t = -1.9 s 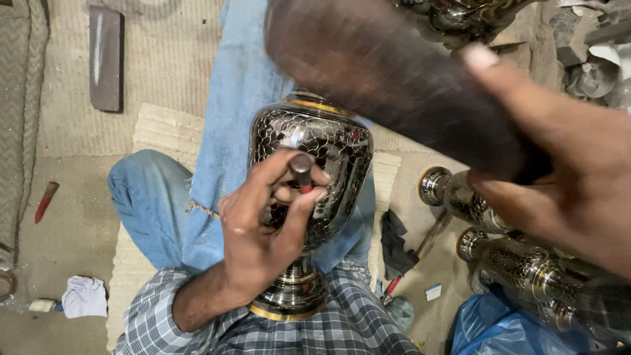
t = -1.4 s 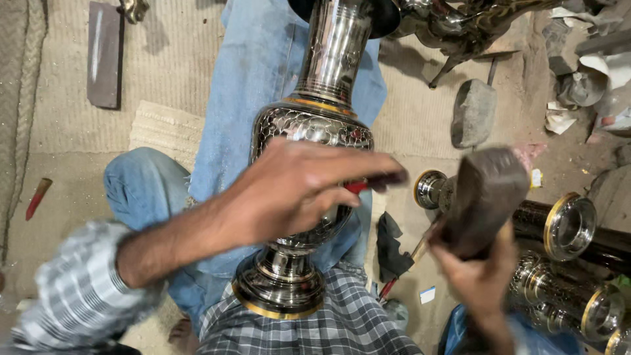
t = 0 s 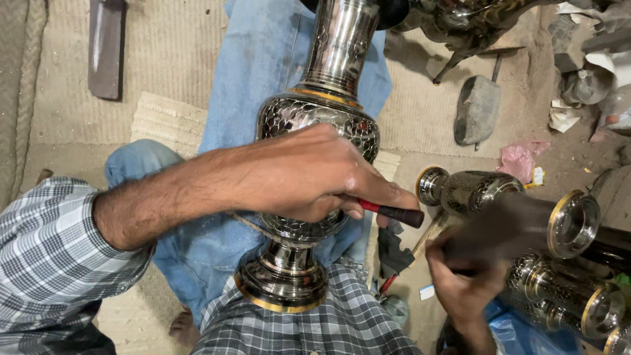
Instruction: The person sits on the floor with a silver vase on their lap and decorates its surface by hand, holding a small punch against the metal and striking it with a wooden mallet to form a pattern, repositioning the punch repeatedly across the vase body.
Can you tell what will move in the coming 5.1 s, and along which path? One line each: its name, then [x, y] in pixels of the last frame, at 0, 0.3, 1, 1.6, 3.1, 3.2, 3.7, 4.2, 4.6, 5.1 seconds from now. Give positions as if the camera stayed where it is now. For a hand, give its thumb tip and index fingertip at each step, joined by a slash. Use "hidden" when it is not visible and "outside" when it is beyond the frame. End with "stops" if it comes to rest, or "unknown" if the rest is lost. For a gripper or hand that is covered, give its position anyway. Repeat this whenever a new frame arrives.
small red metal punch: [386, 211] [377, 204] [335, 167] [324, 159] [375, 187] [373, 195] [358, 181] [309, 165] [379, 178] [386, 225]
dark wooden mallet: [490, 235] [474, 219] [470, 132] [582, 115] [474, 231] [514, 234] [463, 177] [421, 116] [483, 189] [531, 299]
left hand: [354, 203]/[422, 203] [350, 195]/[405, 193] [336, 189]/[343, 144] [329, 181]/[320, 132] [357, 189]/[400, 175] [341, 192]/[395, 182] [325, 179]/[371, 157] [319, 182]/[307, 134] [370, 182]/[405, 165] [358, 225]/[418, 224]
right hand: [436, 239]/[465, 227] [434, 243]/[483, 218] [478, 202]/[505, 112] [496, 194]/[513, 159] [436, 247]/[499, 245] [451, 246]/[546, 245] [466, 232]/[480, 195] [500, 193]/[470, 100] [466, 239]/[490, 189] [466, 258]/[496, 267]

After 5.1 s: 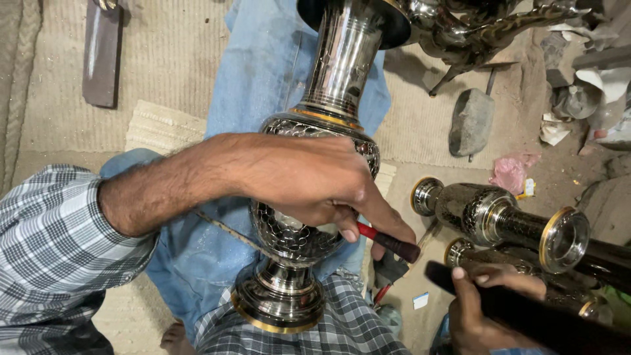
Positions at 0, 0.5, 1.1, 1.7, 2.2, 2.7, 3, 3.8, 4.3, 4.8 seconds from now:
small red metal punch: [383, 240] [382, 203] [319, 176] [283, 189] [386, 216] [378, 247] [380, 246] [335, 179] [287, 189] [262, 178]
dark wooden mallet: [523, 311] [521, 206] [421, 90] [386, 140] [483, 248] [499, 337] [528, 319] [447, 156] [357, 108] [366, 113]
left hand: [355, 239]/[415, 239] [334, 192]/[397, 184] [323, 189]/[317, 151] [312, 193]/[273, 174] [356, 229]/[406, 207] [356, 252]/[427, 256] [352, 248]/[410, 251] [331, 193]/[339, 150] [311, 202]/[281, 176] [293, 189]/[243, 162]
right hand: [459, 269]/[489, 279] [459, 246]/[496, 212] [486, 177]/[448, 90] [497, 187]/[429, 103] [424, 279]/[442, 267] [469, 302]/[494, 309] [447, 281]/[472, 277] [488, 219]/[493, 142] [462, 166]/[404, 87] [494, 163]/[416, 73]

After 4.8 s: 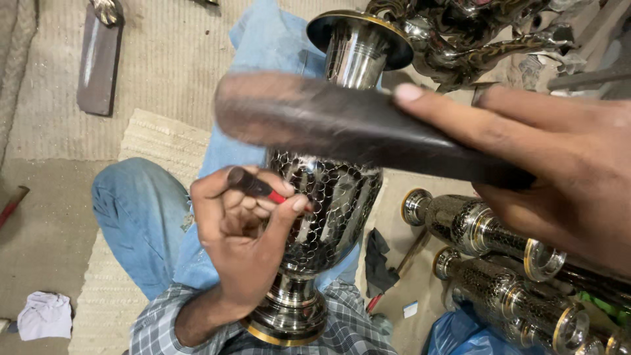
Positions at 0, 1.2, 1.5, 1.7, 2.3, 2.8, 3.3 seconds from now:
small red metal punch: [262, 189] [295, 195] [278, 200] [274, 190] [296, 189] [301, 195] [365, 214]
dark wooden mallet: [365, 128] [356, 148] [324, 135] [343, 143] [356, 126] [369, 149] [459, 180]
left hand: [293, 200]/[244, 173] [308, 201]/[286, 182] [305, 207]/[266, 189] [305, 200]/[265, 183] [312, 201]/[290, 180] [312, 198]/[296, 184] [336, 214]/[379, 194]
right hand: [484, 178]/[414, 93] [475, 177]/[396, 122] [470, 163]/[368, 114] [472, 165]/[370, 112] [484, 182]/[425, 72] [467, 184]/[391, 108] [457, 235]/[505, 171]

